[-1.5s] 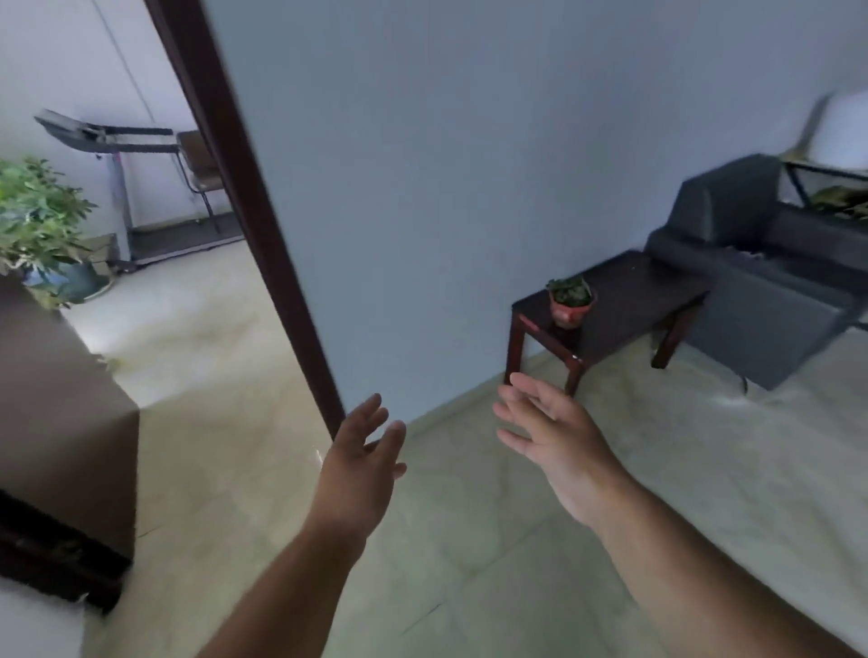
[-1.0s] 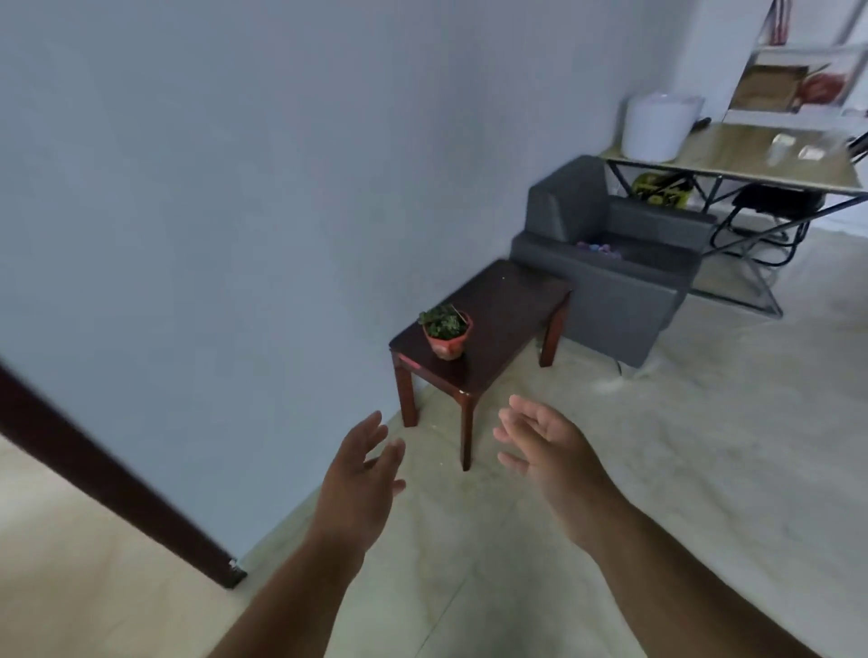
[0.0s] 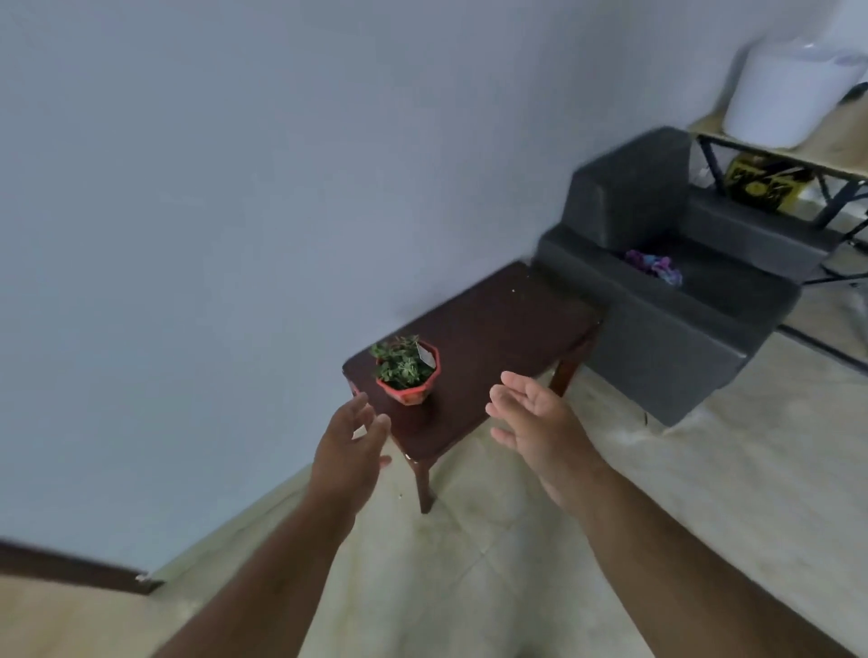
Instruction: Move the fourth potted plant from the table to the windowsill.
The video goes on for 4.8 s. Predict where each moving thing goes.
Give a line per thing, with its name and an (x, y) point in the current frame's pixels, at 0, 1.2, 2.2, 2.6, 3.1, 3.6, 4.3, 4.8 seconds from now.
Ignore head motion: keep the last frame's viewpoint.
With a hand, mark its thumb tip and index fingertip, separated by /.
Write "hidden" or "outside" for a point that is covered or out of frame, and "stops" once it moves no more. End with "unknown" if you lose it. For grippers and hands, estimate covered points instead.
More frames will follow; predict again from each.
succulent in red octagonal pot: (407, 372) (407, 372) (395, 350) (338, 334) (208, 490) outside hidden hidden
left hand: (382, 418)/(364, 393) (398, 382)/(382, 378) (381, 371)/(370, 360) (332, 364)/(308, 358) (216, 562)/(166, 557) unknown
right hand: (495, 392)/(501, 375) (439, 357)/(444, 349) (424, 352)/(413, 342) (381, 325)/(365, 323) (268, 445)/(249, 457) outside unknown

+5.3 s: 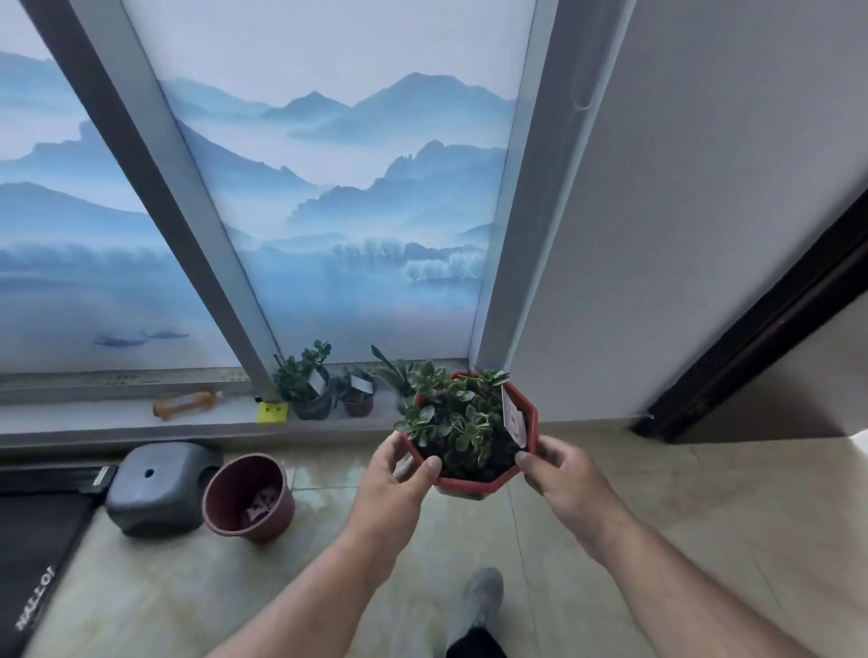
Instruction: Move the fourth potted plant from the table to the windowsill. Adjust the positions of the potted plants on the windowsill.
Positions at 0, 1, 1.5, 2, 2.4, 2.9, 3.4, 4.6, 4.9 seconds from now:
succulent in red octagonal pot: (465, 430) (456, 366) (452, 389) (450, 389) stops
left hand: (437, 463)/(424, 431) (443, 379)/(437, 368) (440, 400)/(435, 391) (438, 405)/(436, 396) (439, 405)/(437, 396) (442, 407)/(442, 398) (425, 394)/(418, 391) (287, 424)/(280, 410) (291, 414)/(285, 402)
right hand: (519, 457)/(507, 447) (480, 376)/(471, 367) (471, 398)/(465, 389) (467, 398)/(463, 388) (465, 398)/(463, 393) (466, 393)/(463, 392) (469, 388)/(474, 389) (342, 390)/(342, 389) (345, 390)/(345, 389)

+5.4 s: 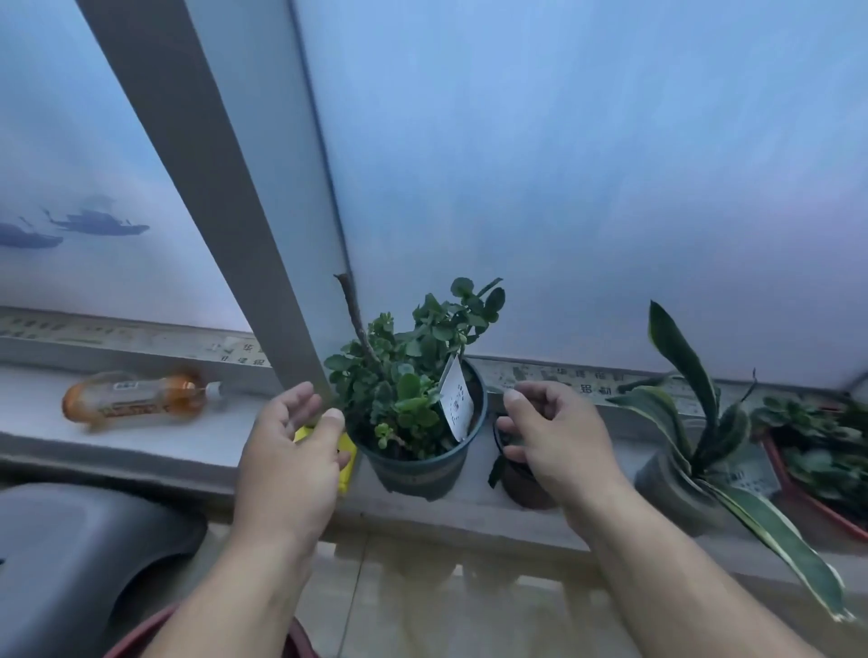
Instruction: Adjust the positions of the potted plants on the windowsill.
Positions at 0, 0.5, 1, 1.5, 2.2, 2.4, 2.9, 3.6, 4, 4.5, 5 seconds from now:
small cactus in dark brown pot: (522, 468) (522, 468) (522, 468) (522, 468) (522, 468) (522, 468) (522, 468) (550, 442) stops
left hand: (332, 408)/(312, 379) (375, 427)/(365, 411) (361, 426)/(365, 414) (356, 418)/(359, 408) (362, 425)/(367, 388) (358, 425)/(361, 390) (505, 472)/(506, 454) (520, 462)/(492, 441) (523, 460)/(539, 458) (557, 480)/(518, 432) (539, 467)/(495, 435)
right hand: (510, 390)/(510, 386) (478, 401)/(471, 404) (484, 413)/(481, 425) (484, 410)/(476, 420) (475, 429)/(461, 427) (469, 424)/(465, 427) (636, 429)/(635, 431) (610, 473)/(594, 474) (610, 461)/(597, 465) stops

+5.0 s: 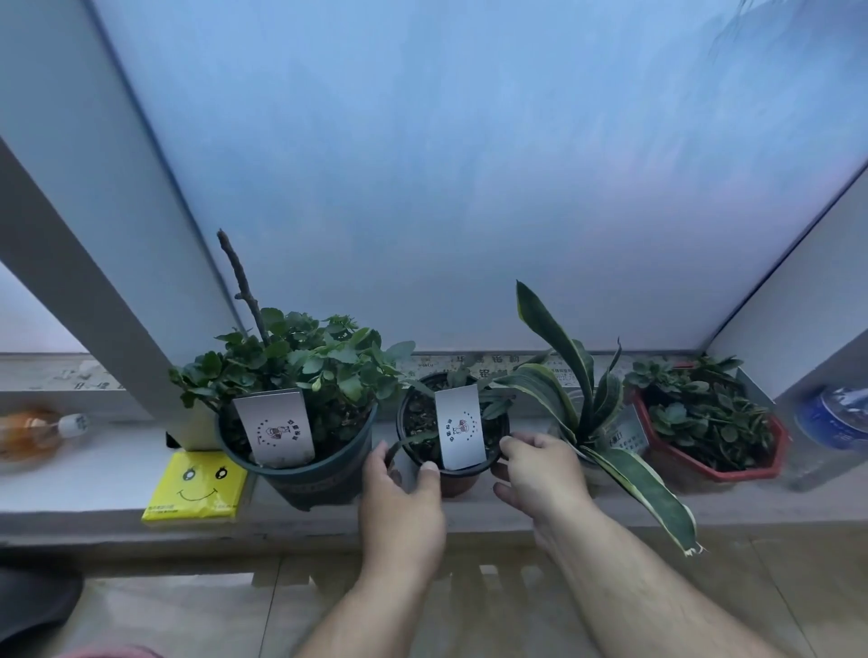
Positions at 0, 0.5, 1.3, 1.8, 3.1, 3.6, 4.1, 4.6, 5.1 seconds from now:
snake plant in clear pot: (579, 434) (579, 434) (579, 434) (579, 434) (604, 436) stops
left hand: (432, 458)/(391, 432) (431, 468)/(439, 461) (586, 479)/(561, 455) (579, 492)/(558, 459) (575, 437)/(577, 418) (577, 457)/(576, 438) (602, 486)/(601, 467) (597, 471)/(590, 493) (599, 468)/(585, 459)
right hand: (500, 443)/(492, 444) (498, 451)/(493, 454) (718, 498)/(707, 496) (700, 450)/(695, 464) (642, 435)/(604, 446) (643, 425)/(626, 415) (633, 429)/(605, 426) (639, 439)/(612, 436) (629, 444)/(615, 462)

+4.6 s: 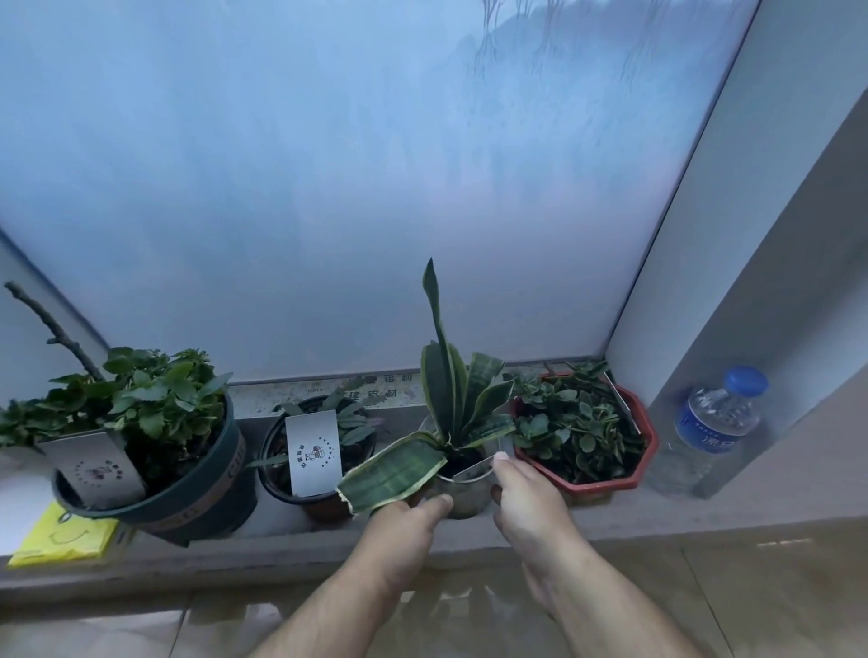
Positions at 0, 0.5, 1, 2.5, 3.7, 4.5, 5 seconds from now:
left hand: (449, 491)/(445, 514) (455, 487)/(451, 478) (451, 493)/(449, 472) (446, 509)/(430, 463) (557, 480)/(540, 470) (533, 462)/(544, 450) (550, 476)/(547, 460)
right hand: (493, 454)/(480, 452) (490, 460)/(471, 480) (482, 459)/(470, 457) (478, 466)/(467, 450) (644, 458)/(638, 457) (632, 461)/(626, 472) (643, 459)/(633, 453)

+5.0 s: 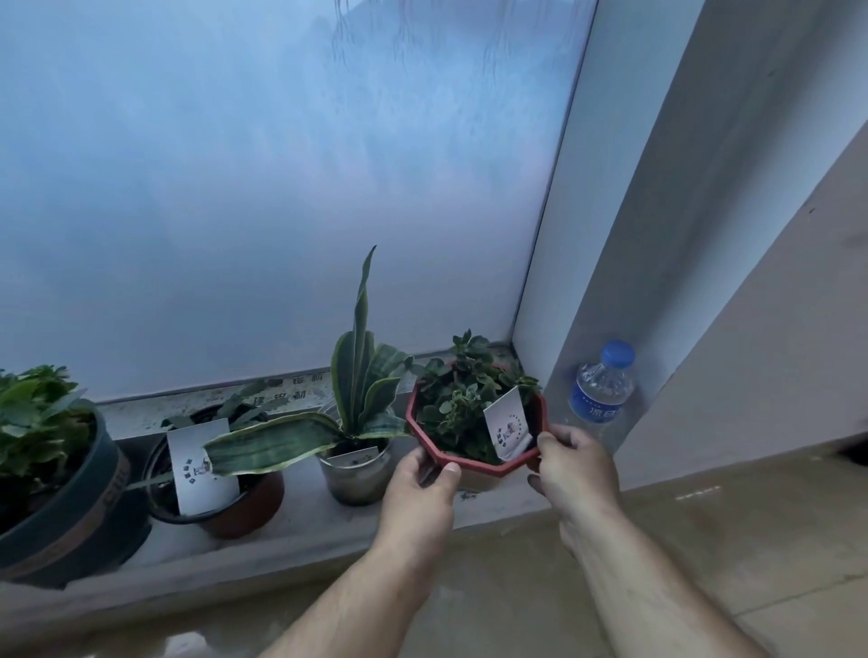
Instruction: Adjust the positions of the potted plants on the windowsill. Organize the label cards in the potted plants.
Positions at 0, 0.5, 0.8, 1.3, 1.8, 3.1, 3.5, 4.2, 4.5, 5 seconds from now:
left hand: (455, 461)/(453, 446) (455, 451)/(460, 444) (456, 450)/(463, 446) (454, 459)/(458, 455) (174, 439)/(173, 424) outside outside outside outside outside
right hand: (539, 435)/(529, 430) (525, 442)/(523, 447) (522, 442)/(523, 446) (527, 397)/(528, 394) (282, 414)/(284, 410) outside outside outside outside outside

